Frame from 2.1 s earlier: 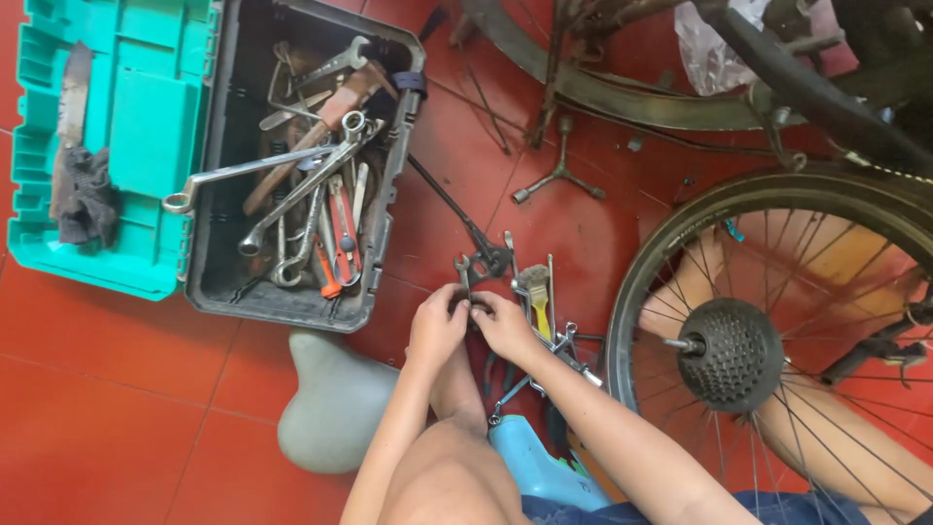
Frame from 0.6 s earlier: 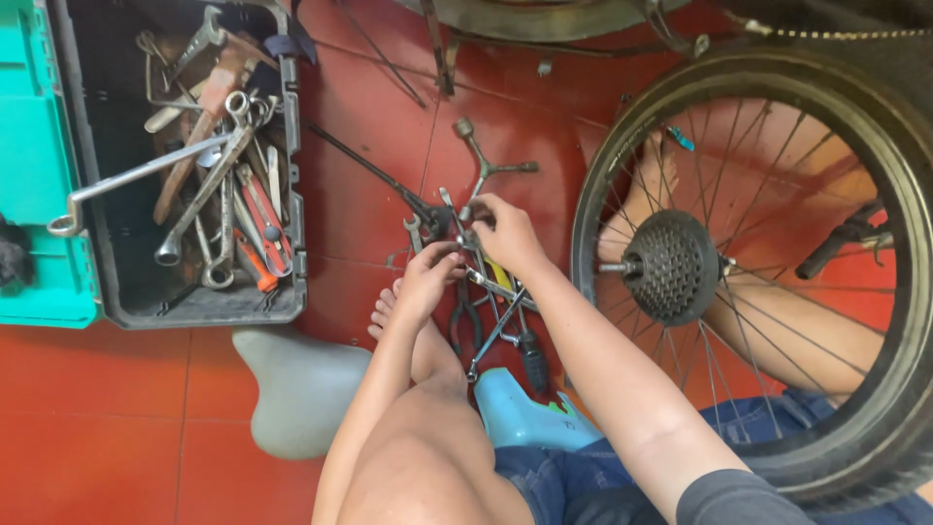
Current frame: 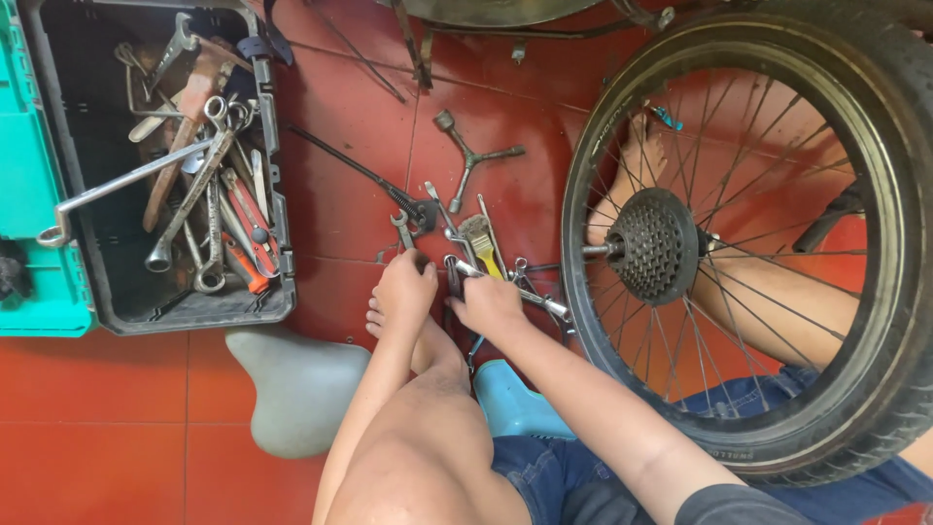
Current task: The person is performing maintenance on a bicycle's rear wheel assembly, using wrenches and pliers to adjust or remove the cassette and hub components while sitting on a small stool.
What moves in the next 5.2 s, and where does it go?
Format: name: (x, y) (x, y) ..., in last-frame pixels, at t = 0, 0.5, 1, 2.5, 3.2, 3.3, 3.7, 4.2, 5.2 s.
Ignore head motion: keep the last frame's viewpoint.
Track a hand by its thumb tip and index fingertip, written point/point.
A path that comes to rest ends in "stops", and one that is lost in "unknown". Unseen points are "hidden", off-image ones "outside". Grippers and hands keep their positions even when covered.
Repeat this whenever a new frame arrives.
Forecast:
dark T-handle socket wrench: hidden hidden hidden (552, 304) (552, 304) (552, 304) (552, 304) (552, 304) (533, 321)
dark-handled pliers: (455, 284) (462, 304) (384, 228) stops
ring wrench with yellow tape: (513, 290) (513, 290) (500, 280) (490, 204) stops
silver ring wrench: hidden hidden hidden (442, 211) (430, 217) (425, 214) (422, 205) stops
left hand: (431, 265)/(428, 263) (444, 273)/(443, 268) (422, 267)/(419, 257) (456, 284)/(454, 249) (481, 320)/(474, 287) (473, 309)/(465, 282) (468, 296)/(469, 267) (467, 290)/(464, 254) (462, 287)/(461, 281)
right hand: (450, 303)/(470, 299) (453, 293)/(458, 288) (502, 259)/(520, 245) (475, 236)/(479, 219) (515, 288)/(520, 273) (530, 305)/(531, 285) (507, 295)/(510, 273) (501, 242)/(502, 229) (543, 293)/(543, 282)

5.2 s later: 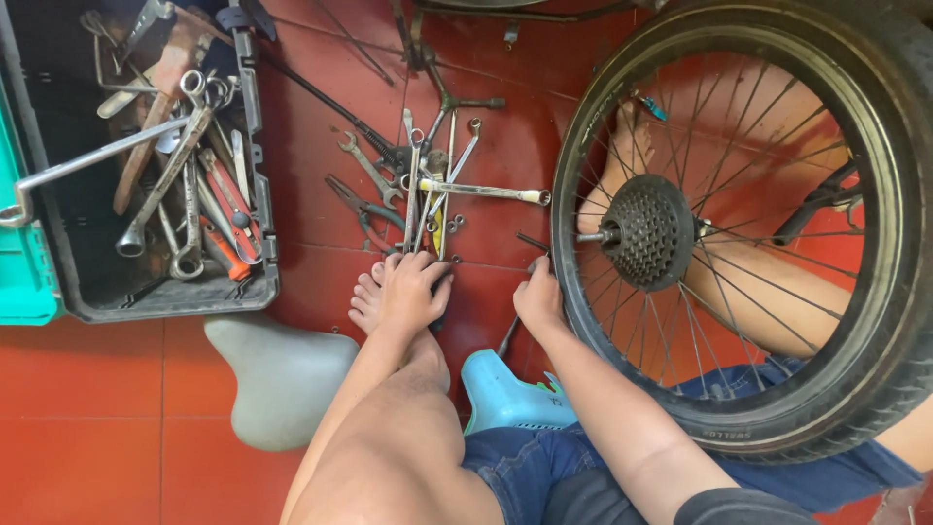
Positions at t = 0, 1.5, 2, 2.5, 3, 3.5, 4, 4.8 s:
bicycle rear wheel with cassette: (700, 230) (700, 230) (700, 230) (700, 230) (619, 225) (575, 220) (576, 226) (632, 232)
dark T-handle socket wrench: (522, 309) outside outside outside (896, 308) (848, 272) (813, 270) (927, 278)
left hand: (449, 276)/(448, 270) (286, 400)/(269, 338) outside/(772, 502) (873, 325)/(858, 293) (606, 197)/(589, 178) (570, 194)/(556, 177) (568, 202)/(556, 182) (614, 204)/(610, 209)
right hand: (531, 283)/(530, 272) (419, 399)/(420, 392) outside outside (830, 282)/(814, 274) (807, 266)/(795, 259) (789, 265)/(774, 259) (912, 270)/(878, 284)

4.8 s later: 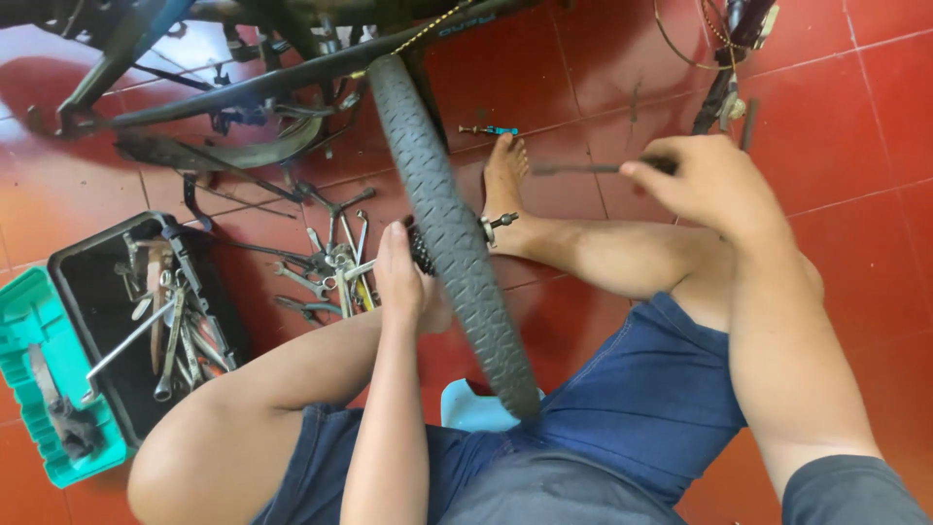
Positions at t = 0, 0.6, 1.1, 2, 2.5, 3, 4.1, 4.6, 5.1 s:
bicycle rear wheel with cassette: (455, 238) (493, 224) (497, 216) stops
dark T-handle socket wrench: (620, 169) (522, 256) (411, 299) (432, 290) stops
black-handled screwdriver: (371, 341) (371, 341) (371, 341) (374, 327) (385, 329) (389, 332) (385, 348) (400, 354) (421, 343)
silver ring wrench: (319, 302) (319, 302) (337, 306) (347, 296) (341, 294) (342, 289) (351, 297) (358, 306) (341, 330)
left hand: (392, 229)/(416, 231) (441, 233)/(438, 217) (337, 316)/(342, 316) (372, 319)/(374, 314) (373, 319)/(381, 312) (364, 313)/(364, 305) (377, 321)/(376, 324) (383, 328)/(372, 321) (347, 332)/(349, 340)
right hand: (627, 165)/(635, 186) (515, 352)/(501, 347) (390, 324)/(398, 318) (380, 333)/(384, 314) (388, 342)/(395, 320) (392, 347)/(397, 322) (375, 362)/(392, 355) (385, 372)/(407, 359) (415, 359)/(424, 329)

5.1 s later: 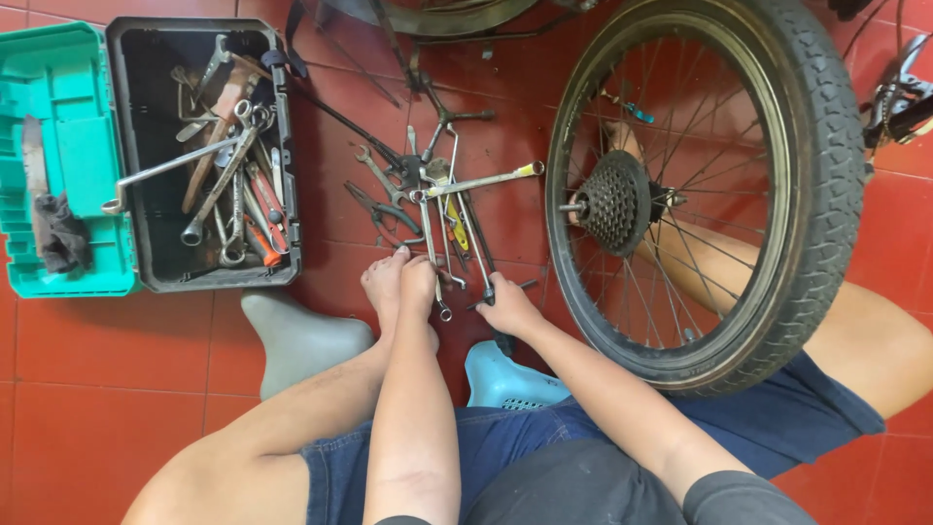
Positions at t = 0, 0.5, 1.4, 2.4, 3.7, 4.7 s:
bicycle rear wheel with cassette: (666, 198) (666, 198) (666, 198) (666, 198) (666, 198) (646, 203)
silver ring wrench: (432, 251) (439, 259) (457, 260) stops
left hand: (428, 255)/(419, 263) (439, 260)/(429, 250) (449, 259)/(442, 258) (384, 198)/(385, 194) (445, 204)/(469, 184) (558, 218)/(566, 231)
right hand: (478, 308)/(490, 282) (484, 285)/(496, 275) (474, 307)/(470, 289) (407, 208)/(407, 209) (459, 205)/(462, 195) (667, 398)/(651, 369)

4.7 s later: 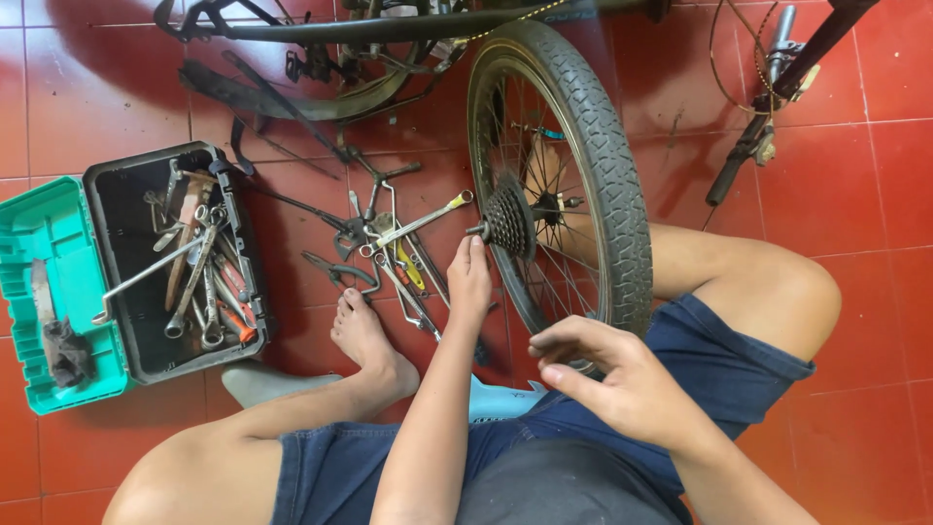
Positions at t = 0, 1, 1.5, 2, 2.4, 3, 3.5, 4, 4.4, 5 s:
bicycle rear wheel with cassette: (550, 209) (489, 238) (520, 228) (487, 224) (490, 220) (520, 224) (525, 224) (523, 227) (511, 224) (494, 220)
left hand: (475, 239)/(489, 249) (436, 230)/(438, 229) (471, 229)/(458, 230) (430, 236)/(449, 260) (436, 236)/(432, 229) (448, 252)/(446, 236) (447, 249)/(442, 235) (451, 250)/(447, 235) (446, 246)/(440, 235) (429, 239)/(431, 229)
right hand: (544, 370)/(531, 349) (520, 281)/(519, 269) (545, 224)/(544, 230) (532, 226)/(526, 224) (527, 220)/(521, 218) (540, 221)/(535, 219) (540, 226)/(537, 223) (538, 227)/(536, 220) (539, 229)/(537, 222) (532, 228)/(528, 220)

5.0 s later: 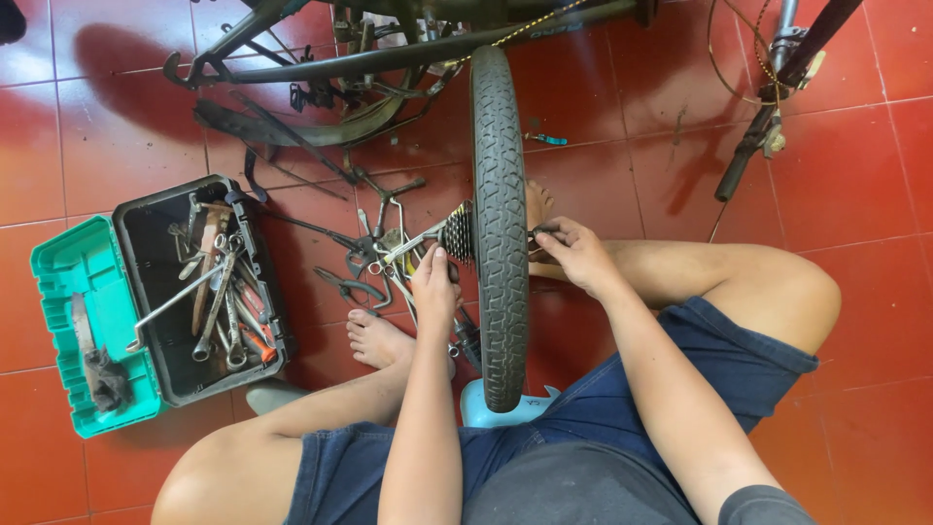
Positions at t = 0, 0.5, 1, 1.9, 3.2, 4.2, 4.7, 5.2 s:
bicycle rear wheel with cassette: (499, 230) (505, 227) (490, 230) (492, 232) (518, 230) (513, 232) (499, 234) (496, 235)
left hand: (437, 252)/(439, 242) (443, 246)/(446, 240) (441, 249)/(446, 236) (436, 256)/(433, 242) (460, 261)/(456, 249) (463, 255)/(457, 244) (453, 255)/(450, 244) (452, 257)/(451, 248)
right hand: (535, 237)/(533, 228) (542, 231)/(540, 223) (534, 220)/(530, 246) (533, 224)/(530, 245) (538, 218)/(536, 235) (539, 218)/(537, 232) (537, 217)/(540, 245) (539, 224)/(545, 241)

